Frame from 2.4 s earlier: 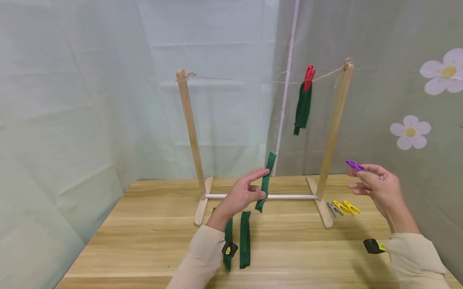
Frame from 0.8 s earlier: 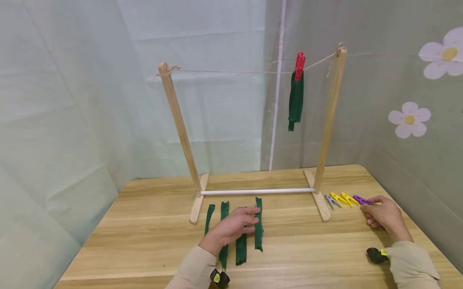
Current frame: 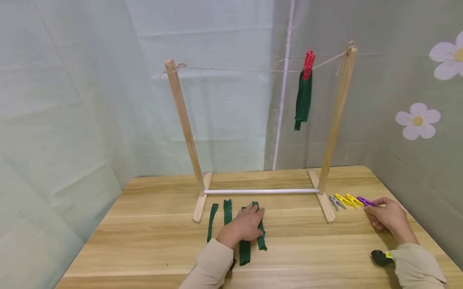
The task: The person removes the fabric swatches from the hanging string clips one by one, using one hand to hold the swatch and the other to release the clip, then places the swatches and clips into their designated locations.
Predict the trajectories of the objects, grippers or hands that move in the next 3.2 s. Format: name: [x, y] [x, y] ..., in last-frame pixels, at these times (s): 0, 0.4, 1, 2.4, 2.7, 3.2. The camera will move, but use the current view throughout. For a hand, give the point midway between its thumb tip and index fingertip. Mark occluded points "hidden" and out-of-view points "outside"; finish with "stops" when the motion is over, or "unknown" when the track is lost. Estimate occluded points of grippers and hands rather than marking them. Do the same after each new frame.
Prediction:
left hand: [256, 221] [258, 227] [259, 229] [273, 167] [274, 148] unknown
right hand: [363, 209] [362, 208] [362, 209] [359, 148] [352, 130] unknown

